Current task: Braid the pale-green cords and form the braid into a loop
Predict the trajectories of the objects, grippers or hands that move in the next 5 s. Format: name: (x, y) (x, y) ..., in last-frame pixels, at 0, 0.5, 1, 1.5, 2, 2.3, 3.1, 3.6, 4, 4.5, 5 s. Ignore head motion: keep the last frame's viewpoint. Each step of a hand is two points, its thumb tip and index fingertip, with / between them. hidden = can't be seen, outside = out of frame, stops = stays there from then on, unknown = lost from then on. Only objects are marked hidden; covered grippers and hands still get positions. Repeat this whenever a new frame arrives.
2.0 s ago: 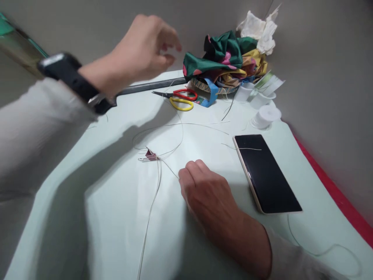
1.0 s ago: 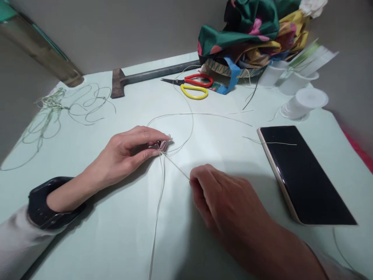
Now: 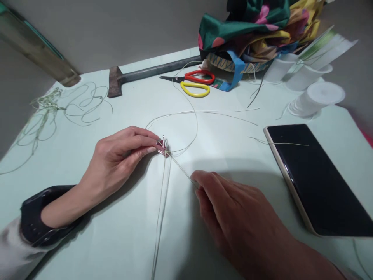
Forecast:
pale-green braiding cords: (171, 157) (167, 157) (166, 157) (167, 158) (167, 162) (164, 165) (160, 170) (158, 178) (150, 179) (151, 173) (157, 170)
small maroon binder clip: (163, 147) (154, 142) (160, 146) (161, 147) stops
left hand: (157, 146)/(163, 150) (148, 141)/(153, 147) (154, 143)/(159, 148) (149, 143)/(160, 150) (144, 142)/(152, 142) (164, 167)/(157, 164) (158, 170)/(150, 184) (156, 180)/(162, 177) (156, 185)/(151, 195) (158, 180)/(149, 195) (157, 175)/(159, 182)
right hand: (210, 192)/(195, 199) (208, 195)/(199, 206) (205, 197)/(191, 203) (208, 201)/(188, 206) (203, 211)/(190, 220) (201, 221)/(181, 225) (206, 200)/(199, 213) (181, 211)/(178, 220) (153, 174)/(153, 179) (148, 151)/(152, 158) (193, 210)/(197, 236)

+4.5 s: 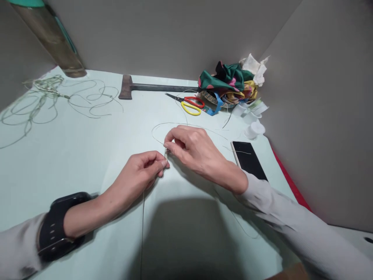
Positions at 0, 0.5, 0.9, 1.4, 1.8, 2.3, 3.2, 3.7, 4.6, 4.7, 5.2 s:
left hand: (172, 162)/(162, 174) (170, 161)/(166, 168) (169, 163)/(162, 170) (166, 162)/(157, 175) (167, 162)/(156, 175) (171, 165)/(159, 176) (169, 162)/(160, 178) (172, 160)/(161, 171) (172, 162)/(164, 157) (173, 163)/(165, 159) (172, 163)/(166, 160)
right hand: (167, 143)/(167, 149) (191, 185)/(195, 197) (178, 187)/(159, 166) (174, 186)/(159, 161) (176, 185)/(160, 163) (168, 182)/(160, 168) (168, 180)/(159, 170) (173, 163)/(166, 167) (168, 157)/(162, 160) (167, 157)/(161, 160) (170, 159)/(163, 163)

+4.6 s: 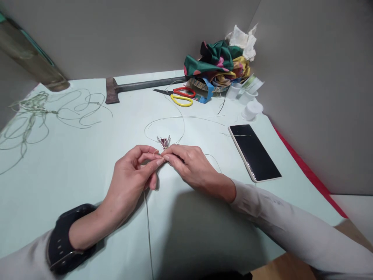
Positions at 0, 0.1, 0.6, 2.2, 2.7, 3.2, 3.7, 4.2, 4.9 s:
pale-green braiding cords: (161, 156) (161, 157) (159, 157) (166, 164) (166, 158) (165, 156) stops
left hand: (167, 159)/(159, 155) (168, 159)/(160, 157) (167, 160)/(161, 158) (166, 165)/(166, 172) (167, 158)/(163, 163) (167, 157)/(168, 165) (167, 156)/(166, 168) (167, 158)/(163, 171) (166, 157)/(162, 171)

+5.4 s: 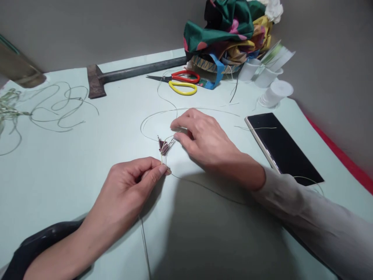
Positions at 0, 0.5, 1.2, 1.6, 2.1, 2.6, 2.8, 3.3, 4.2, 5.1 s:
pale-green braiding cords: (164, 163) (162, 164) (163, 162) (163, 163) (163, 162) (164, 165) (161, 167) (156, 172) (153, 168) (152, 167)
left hand: (169, 166)/(169, 181) (167, 167)/(165, 181) (162, 167)/(161, 177) (160, 169)/(159, 184) (160, 168)/(156, 184) (162, 171)/(163, 180) (160, 171)/(163, 175) (165, 178)/(169, 182) (157, 169)/(157, 181) (155, 168)/(151, 173)
right hand: (179, 132)/(172, 135) (169, 172)/(169, 172) (181, 152)/(185, 160) (183, 148)/(185, 155) (182, 146)/(182, 154) (183, 147)/(179, 155) (180, 163)/(176, 167) (163, 172)/(157, 176) (156, 162)/(160, 167) (155, 164)/(165, 166)

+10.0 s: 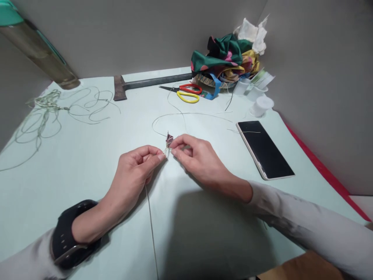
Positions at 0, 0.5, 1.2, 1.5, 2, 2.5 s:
right hand: (172, 150)/(170, 150) (181, 140)/(175, 140) (168, 151)/(164, 157) (169, 149)/(162, 155) (178, 152)/(175, 157) (162, 143)/(161, 150)

